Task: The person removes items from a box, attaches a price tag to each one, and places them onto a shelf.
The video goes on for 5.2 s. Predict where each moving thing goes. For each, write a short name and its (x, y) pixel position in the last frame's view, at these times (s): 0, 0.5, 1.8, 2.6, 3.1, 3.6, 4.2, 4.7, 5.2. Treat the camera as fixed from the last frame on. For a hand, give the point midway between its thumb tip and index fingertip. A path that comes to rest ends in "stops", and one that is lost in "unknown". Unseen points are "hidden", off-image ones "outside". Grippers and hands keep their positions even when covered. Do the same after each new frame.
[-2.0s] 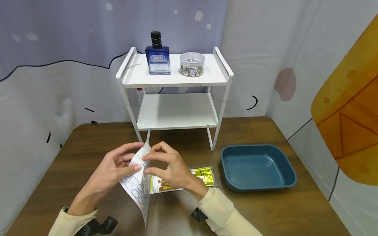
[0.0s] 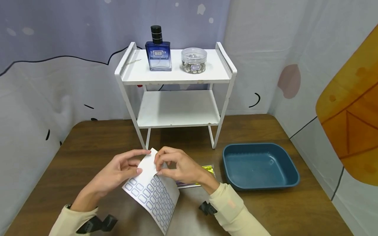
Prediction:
white sheet of price labels: (153, 189) (143, 184) (109, 186) (104, 189) stops
small price sticker: (158, 171) (163, 169) (191, 164) (198, 168) (198, 168) (191, 171) (185, 173) (181, 175) (180, 175)
left hand: (146, 161) (134, 164) (89, 177) (85, 176) (101, 166) (159, 184) (166, 190) (166, 191) unknown
right hand: (157, 172) (165, 169) (186, 165) (194, 170) (193, 169) (189, 171) (183, 172) (182, 173) (180, 174)

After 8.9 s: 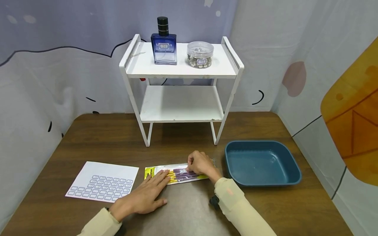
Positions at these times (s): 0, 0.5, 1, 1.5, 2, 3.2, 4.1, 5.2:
small price sticker: (183, 170) (183, 170) (183, 171) (184, 172) (184, 172) (184, 168) (189, 141) (183, 107)
pack of paintbrushes: (180, 173) (180, 173) (177, 175) (177, 175) (178, 175) (178, 171) (179, 145) (174, 110)
right hand: (186, 167) (187, 166) (191, 170) (191, 171) (191, 172) (190, 171) (196, 144) (189, 108)

